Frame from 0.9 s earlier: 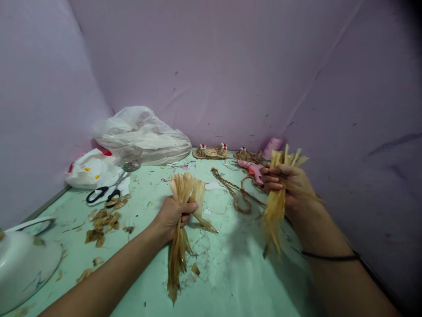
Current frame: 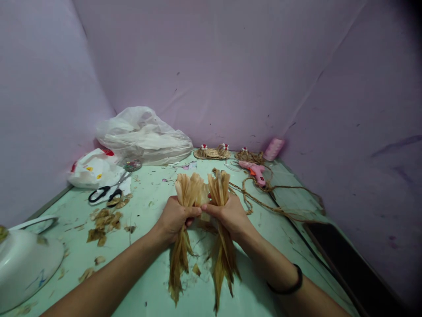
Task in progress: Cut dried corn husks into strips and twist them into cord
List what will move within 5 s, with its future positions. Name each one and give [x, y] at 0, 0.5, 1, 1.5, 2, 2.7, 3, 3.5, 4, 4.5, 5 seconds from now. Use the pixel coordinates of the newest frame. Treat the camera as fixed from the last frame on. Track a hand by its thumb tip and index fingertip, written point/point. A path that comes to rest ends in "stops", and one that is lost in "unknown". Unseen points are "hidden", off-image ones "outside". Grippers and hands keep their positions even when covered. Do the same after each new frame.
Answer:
bunch of dried corn husks: [183, 229] [182, 231] [178, 227] [182, 232] [184, 235] [183, 236] [180, 236] [184, 239] [184, 238] stops
bunch of torn corn husk strips: [223, 231] [220, 233] [274, 195] [231, 229] [232, 228] [232, 227] [242, 223] [228, 227] [227, 232] stops
left hand: [204, 211]/[197, 211] [206, 209]/[197, 209] [203, 205]/[195, 206] [209, 213]/[202, 211] [201, 200]/[206, 208] [205, 207]/[199, 211] [203, 207]/[196, 212] [205, 213]/[202, 213] [206, 211]/[199, 213] [204, 210]/[197, 213] [202, 208]/[194, 211]
right hand: [203, 208]/[207, 200] [207, 205]/[209, 200] [264, 175]/[261, 166] [215, 195]/[219, 194] unknown

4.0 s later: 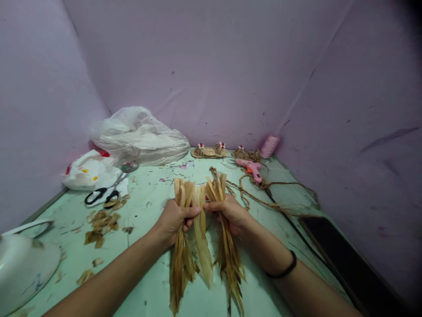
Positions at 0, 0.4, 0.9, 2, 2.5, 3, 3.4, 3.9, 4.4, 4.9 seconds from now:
bunch of torn corn husk strips: [224, 229] [222, 232] [223, 230] [227, 226] [220, 233] [219, 232] [218, 234] [276, 201] [219, 235] [219, 232]
left hand: [203, 209]/[196, 211] [201, 209]/[194, 212] [199, 206]/[192, 209] [197, 202]/[191, 208] [201, 212]/[196, 215] [200, 212]/[195, 218] [201, 212]/[195, 218] [201, 208]/[195, 212] [204, 213]/[198, 215] [206, 215]/[202, 215]
right hand: [204, 207]/[209, 202] [197, 210]/[199, 203] [203, 207]/[207, 202] [208, 200]/[207, 199] [201, 212]/[200, 205] [200, 215]/[197, 210] [201, 215]/[195, 209] [261, 172]/[257, 163] [201, 202]/[201, 205] [202, 195]/[208, 200]

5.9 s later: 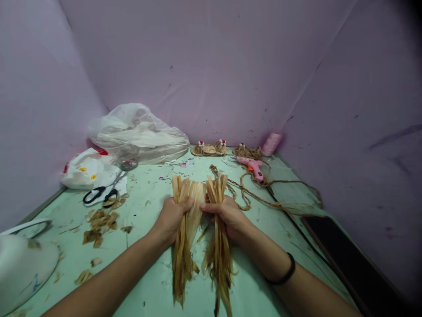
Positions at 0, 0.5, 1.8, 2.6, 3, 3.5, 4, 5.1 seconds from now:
bunch of torn corn husk strips: [220, 233] [220, 233] [242, 208] [225, 231] [222, 231] [220, 235] [257, 202] [223, 234]
left hand: [198, 201]/[196, 198] [204, 207]/[202, 199] [199, 203]/[191, 204] [206, 210]/[204, 200] [207, 209]/[203, 202] [207, 211]/[203, 207] [202, 204]/[195, 205] [205, 211]/[198, 211]
right hand: [201, 206]/[206, 200] [204, 207]/[208, 205] [232, 183]/[234, 179] [205, 206]/[208, 200] [205, 211]/[200, 198] [203, 210]/[202, 200] [248, 178]/[250, 172] [201, 211]/[201, 203]

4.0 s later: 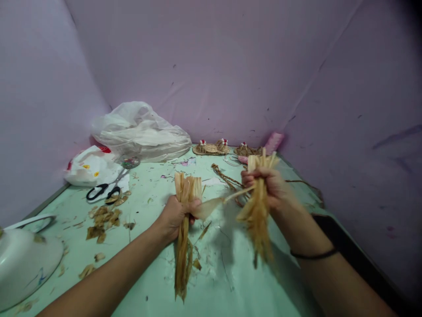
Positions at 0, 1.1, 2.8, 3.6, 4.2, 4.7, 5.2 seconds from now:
bunch of dried corn husks: [184, 229] [184, 232] [183, 229] [186, 232] [190, 236] [188, 232] [186, 230]
bunch of torn corn husk strips: [259, 201] [225, 232] [310, 195] [232, 220] [221, 231] stops
left hand: [204, 202]/[197, 203] [207, 209]/[200, 208] [204, 206]/[198, 207] [203, 199]/[206, 205] [209, 225]/[212, 210] [206, 206]/[202, 201] [205, 204]/[196, 202]
right hand: [250, 177]/[252, 171] [203, 209]/[203, 201] [299, 156]/[291, 155] [218, 183]/[220, 189] [196, 205]/[202, 201] [207, 201]/[209, 197] [206, 204]/[209, 198]

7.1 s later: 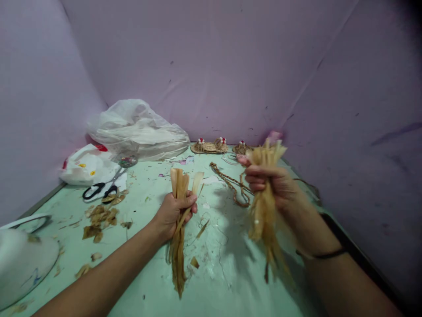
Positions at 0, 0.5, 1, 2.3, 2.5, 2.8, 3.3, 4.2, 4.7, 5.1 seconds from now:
bunch of dried corn husks: [179, 225] [184, 232] [190, 234] [191, 234] [187, 230] [182, 228] [179, 232] stops
bunch of torn corn husk strips: [265, 201] [228, 221] [220, 232] [220, 231] [224, 226] [229, 222] [225, 226] [222, 233] stops
left hand: [199, 197]/[191, 198] [200, 195]/[204, 201] [199, 194]/[211, 206] [209, 208]/[208, 201] [205, 205]/[203, 198] [201, 203]/[198, 198] [204, 199]/[201, 203] [205, 203]/[196, 205] [207, 209]/[202, 205] [207, 208]/[200, 205]
right hand: [248, 173]/[242, 163] [217, 182]/[219, 189] [197, 208]/[202, 204] [198, 207]/[203, 198] [204, 202]/[210, 198] [210, 199]/[217, 195] [203, 203]/[208, 198] [200, 208]/[204, 204] [202, 208]/[199, 196] [207, 206]/[205, 200]

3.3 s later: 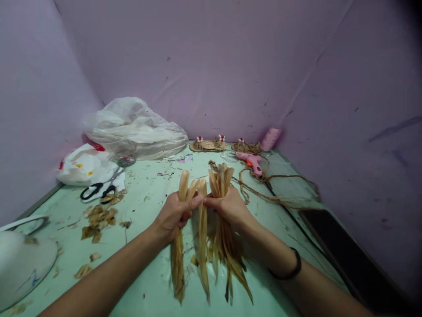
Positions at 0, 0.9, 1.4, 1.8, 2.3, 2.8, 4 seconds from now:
bunch of torn corn husk strips: [224, 225] [221, 231] [221, 232] [221, 230] [308, 195] [217, 230] [259, 200]
left hand: [203, 197]/[200, 201] [204, 202]/[195, 203] [206, 207]/[201, 203] [206, 206]/[199, 204] [197, 198]/[186, 200] [204, 209]/[196, 207] [197, 197]/[190, 201]
right hand: [202, 201]/[207, 196] [199, 206]/[203, 202] [201, 206]/[198, 195] [206, 204]/[204, 198] [295, 156]/[292, 149] [196, 203]/[200, 198] [250, 171]/[249, 164]

